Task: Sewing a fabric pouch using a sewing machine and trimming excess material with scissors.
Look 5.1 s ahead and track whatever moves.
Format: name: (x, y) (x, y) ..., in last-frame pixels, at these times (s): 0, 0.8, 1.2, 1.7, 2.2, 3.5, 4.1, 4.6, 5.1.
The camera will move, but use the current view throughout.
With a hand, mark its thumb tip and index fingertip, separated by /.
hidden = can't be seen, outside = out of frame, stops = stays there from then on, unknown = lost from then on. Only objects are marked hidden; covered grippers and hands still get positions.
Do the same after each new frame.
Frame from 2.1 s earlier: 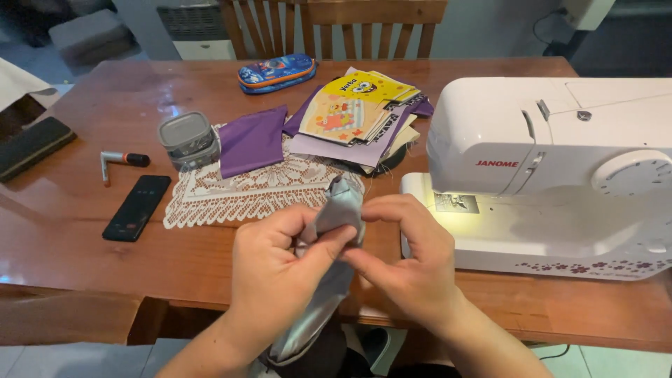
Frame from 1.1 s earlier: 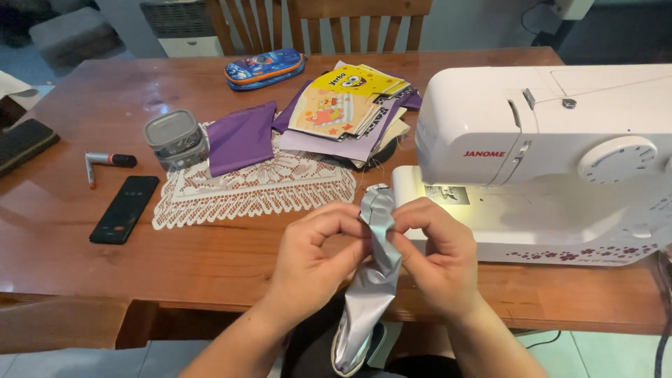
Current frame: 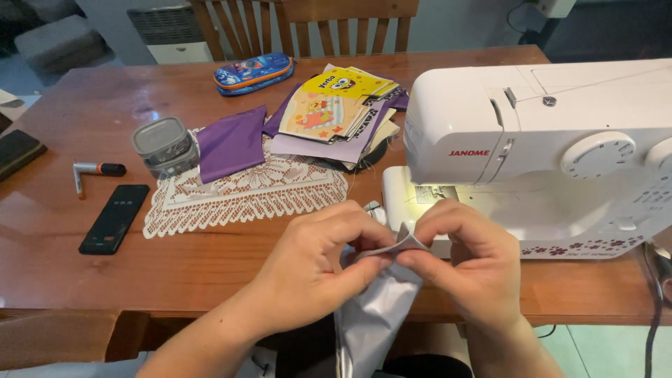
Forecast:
silver and black fabric pouch: (373, 310) (381, 305) (379, 299) (388, 302) (389, 307) (391, 316) (393, 322) (385, 320) (275, 249)
black and red handled scissors: hidden outside outside (666, 268) outside (518, 278) (503, 277) (500, 276) (445, 274)
left hand: (385, 257)/(393, 251) (400, 257)/(388, 253) (411, 264)/(398, 263) (419, 251)/(410, 246) (435, 264)/(426, 263) (443, 278)/(435, 273) (448, 288)/(445, 281) (427, 279)/(412, 277) (280, 160)/(264, 161)
right hand: (401, 258)/(410, 238) (550, 254)/(555, 249) outside (661, 286)/outside outside/(652, 304) (528, 345)/(567, 321) (508, 340)/(559, 315) (503, 332)/(542, 315) (431, 327)/(446, 283)

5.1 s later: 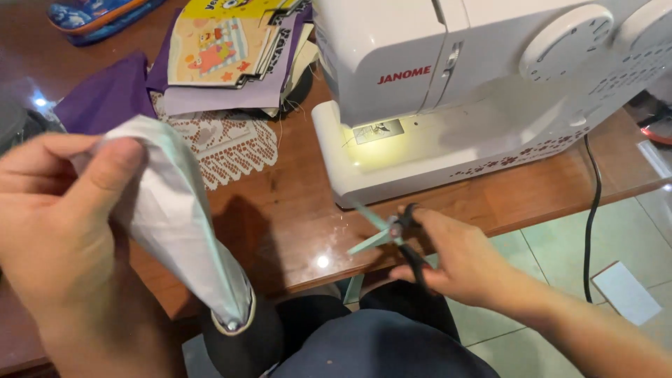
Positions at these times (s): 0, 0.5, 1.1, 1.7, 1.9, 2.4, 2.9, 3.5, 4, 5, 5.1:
silver and black fabric pouch: (194, 247) (205, 238) (265, 201) (261, 194) (261, 194) (241, 210) (224, 215) (207, 227) (217, 237) (238, 219) (239, 221)
black and red handled scissors: (397, 233) outside (606, 155) (593, 159) (593, 159) (593, 159) (593, 159) hidden hidden hidden hidden
left hand: (135, 142)/(109, 149) (144, 137)/(118, 137) (330, 135)/(314, 98) (199, 96)/(171, 76) (178, 145)/(142, 158) (261, 303)/(211, 233) (243, 274)/(217, 237) (138, 290)/(155, 267) (142, 296)/(158, 274) (293, 268)/(267, 262) (288, 266)/(269, 264)
right hand: (393, 283)/(401, 227) (663, 166)/(666, 174) (598, 158)/(618, 150) unknown

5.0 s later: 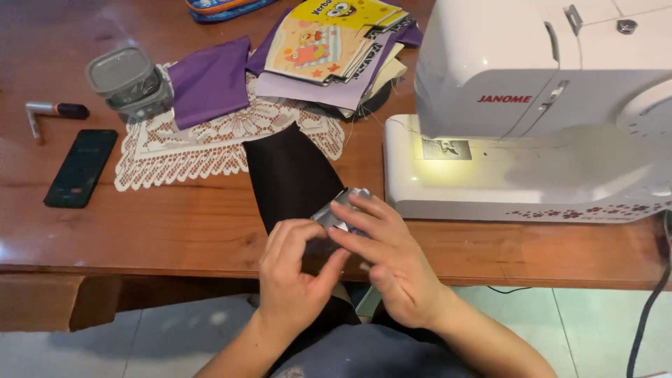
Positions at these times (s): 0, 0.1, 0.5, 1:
silver and black fabric pouch: (307, 194) (305, 197) (305, 206) (310, 209)
left hand: (348, 250)/(327, 237) (341, 247)/(326, 241) (326, 252)/(323, 263) (279, 270)/(296, 233)
right hand: (377, 272)/(331, 233) (374, 266)/(326, 234) (344, 276)/(335, 256) (352, 263)/(345, 241)

